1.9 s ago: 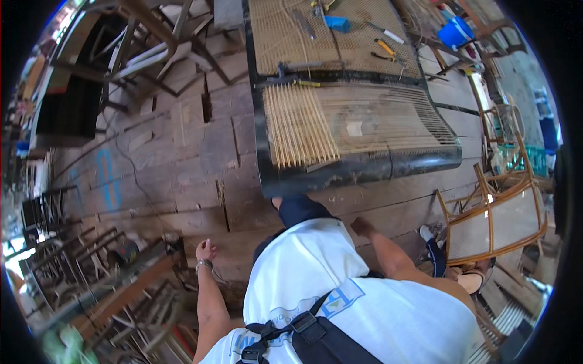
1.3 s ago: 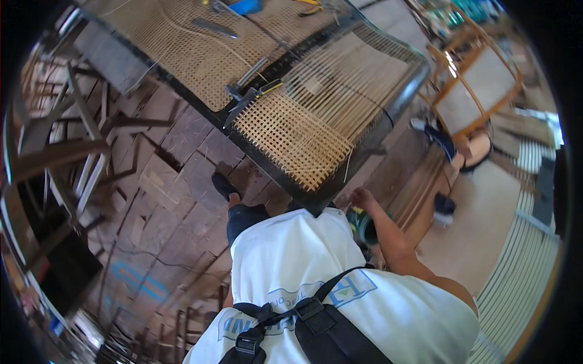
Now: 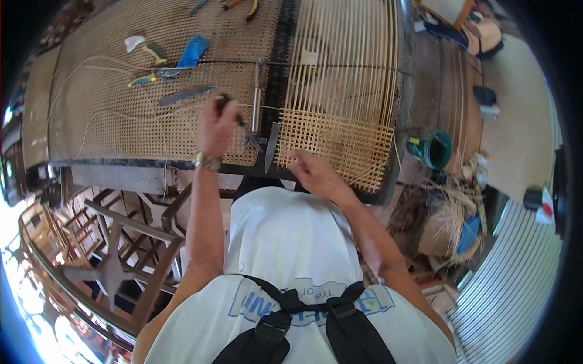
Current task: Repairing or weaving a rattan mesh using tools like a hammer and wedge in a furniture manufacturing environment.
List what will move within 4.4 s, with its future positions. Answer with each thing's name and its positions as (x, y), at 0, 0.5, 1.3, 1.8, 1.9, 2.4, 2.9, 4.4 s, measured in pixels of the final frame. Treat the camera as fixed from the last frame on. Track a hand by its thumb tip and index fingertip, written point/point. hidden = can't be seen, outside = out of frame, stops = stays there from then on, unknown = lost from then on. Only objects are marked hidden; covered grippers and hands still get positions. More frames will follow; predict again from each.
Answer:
black and yellow handled awl: (232, 111) (211, 130) (272, 79) (306, 84) (305, 84) (292, 100) (307, 100) (313, 88)
metal-handled hammer: (257, 107) (261, 104) (391, 180) (342, 199) (343, 195) (359, 180) (354, 162) (356, 157)
left hand: (234, 103)/(234, 103) (219, 130)/(215, 125) (278, 76)/(279, 71) (308, 72)/(306, 70) (308, 73)/(305, 70) (291, 89)/(288, 87) (312, 102)/(305, 90) (321, 92)/(312, 76)
right hand: (291, 167)/(294, 160) (253, 128)/(267, 127) (358, 213)/(366, 200) (328, 234)/(331, 225) (333, 228)/(335, 218) (354, 209)/(354, 199) (349, 191)/(349, 181) (352, 180)/(357, 167)

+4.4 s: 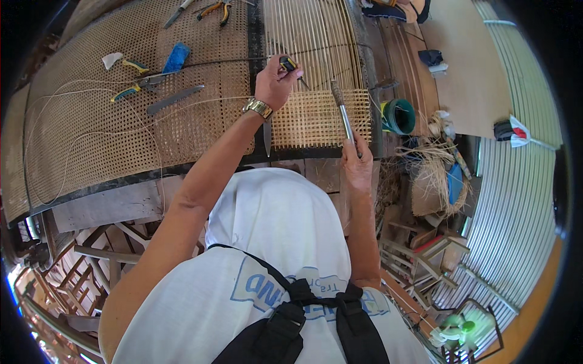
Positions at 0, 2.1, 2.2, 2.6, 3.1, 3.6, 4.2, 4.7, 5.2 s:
black and yellow handled awl: (293, 70) (294, 96) (294, 96) (289, 88) (295, 76) (296, 77) (304, 82) (299, 85) (304, 90)
metal-handled hammer: (345, 118) (342, 131) (342, 131) (351, 136) (345, 119) (345, 114) (345, 115) (345, 121) (334, 127)
left hand: (302, 72)/(290, 60) (303, 101)/(294, 93) (304, 101)/(295, 93) (296, 91)/(286, 83) (302, 77)/(292, 68) (303, 79)/(294, 70) (311, 86)/(304, 76) (306, 88)/(298, 79) (310, 95)/(305, 86)
right hand: (347, 140)/(347, 129) (346, 157)/(349, 145) (345, 157)/(348, 145) (350, 162)/(352, 151) (347, 144)/(351, 133) (343, 140)/(346, 129) (345, 138)/(349, 128) (346, 145)/(349, 134) (343, 151)/(345, 141)

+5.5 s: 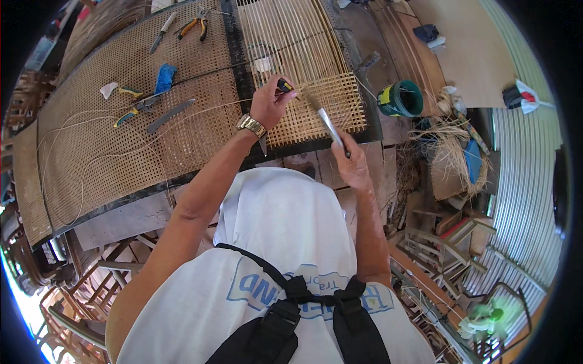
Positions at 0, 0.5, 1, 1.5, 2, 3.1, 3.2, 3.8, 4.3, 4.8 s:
black and yellow handled awl: (288, 88) (272, 91) (278, 90) (275, 86) (277, 82) (283, 68) (284, 68) (290, 70) (289, 66) (294, 59)
metal-handled hammer: (326, 121) (302, 148) (303, 148) (300, 146) (305, 126) (351, 120) (348, 117) (325, 103) (354, 106) (347, 88)
left hand: (292, 93)/(286, 85) (280, 93)/(271, 85) (286, 93)/(276, 85) (284, 88)/(273, 82) (285, 83)/(276, 78) (290, 69)/(279, 60) (293, 69)/(281, 60) (298, 72)/(288, 63) (296, 67)/(287, 60) (302, 64)/(291, 52)
right hand: (338, 141)/(340, 130) (315, 166)/(314, 152) (313, 162)/(311, 148) (311, 159)/(310, 146) (316, 143)/(317, 129) (355, 146)/(358, 134) unknown

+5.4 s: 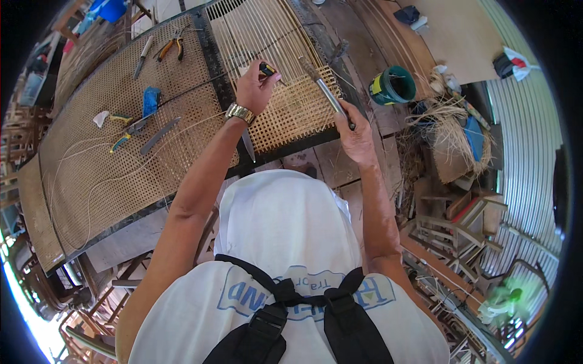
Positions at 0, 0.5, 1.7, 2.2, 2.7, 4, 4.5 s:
black and yellow handled awl: (271, 73) (266, 67) (274, 78) (264, 75) (276, 64) (280, 76) (287, 81)
metal-handled hammer: (326, 91) (326, 89) (321, 107) (341, 119) (334, 95) (340, 101) (338, 101)
left hand: (279, 75)/(270, 67) (273, 69)/(263, 62) (283, 81)/(276, 72) (272, 77)/(265, 69) (285, 66)/(275, 59) (289, 80)/(280, 72) (294, 87)/(287, 78)
right hand: (336, 114)/(336, 103) (334, 111)/(336, 101) (335, 124)/(335, 113) (348, 141)/(347, 131) (345, 118)/(344, 108) (351, 121)/(350, 112) (348, 127)/(347, 117)

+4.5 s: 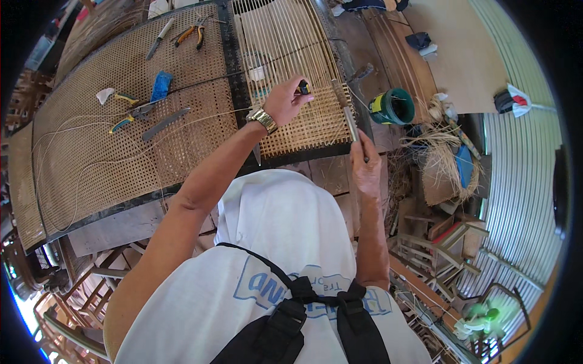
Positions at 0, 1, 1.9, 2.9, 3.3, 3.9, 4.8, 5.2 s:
black and yellow handled awl: (304, 90) (303, 96) (304, 103) (305, 114) (304, 117) (296, 106) (277, 106) (288, 98)
metal-handled hammer: (350, 118) (339, 136) (337, 146) (355, 157) (357, 156) (356, 159) (340, 167) (329, 161)
left hand: (310, 97)/(305, 88) (310, 103)/(304, 93) (311, 110)/(305, 99) (313, 121)/(306, 112) (310, 125)/(307, 115) (302, 110)/(294, 103) (286, 108)/(278, 100) (296, 102)/(289, 95)
right hand: (356, 144)/(356, 134) (356, 157)/(353, 147) (355, 165)/(353, 155) (365, 183)/(363, 173) (365, 182)/(364, 171) (364, 186)/(362, 174) (345, 192)/(347, 180) (340, 183)/(342, 171)

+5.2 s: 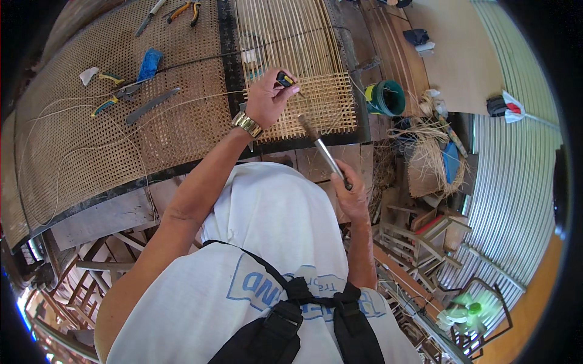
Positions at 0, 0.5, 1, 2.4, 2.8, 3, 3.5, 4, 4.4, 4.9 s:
black and yellow handled awl: (288, 83) (302, 77) (305, 75) (294, 68) (302, 63) (297, 56) (292, 66) (295, 68) (296, 69) (303, 57)
metal-handled hammer: (324, 151) (349, 126) (348, 121) (313, 117) (331, 109) (347, 97) (305, 126) (338, 123) (344, 106) (354, 98)
left hand: (296, 89)/(290, 80) (311, 86)/(304, 76) (310, 84)/(304, 73) (302, 74)/(295, 64) (308, 70)/(301, 59) (304, 62)/(298, 51) (299, 70)/(294, 61) (301, 71)/(296, 61) (302, 73)/(297, 63) (308, 63)/(303, 51)
right hand: (335, 174)/(337, 162) (349, 153)/(352, 142) (344, 145)/(347, 136) (310, 149)/(312, 136) (341, 131)/(343, 120) (349, 123)/(352, 113) (315, 145)/(316, 132) (341, 147)/(343, 137) (345, 132)/(349, 122) (353, 117)/(356, 108)

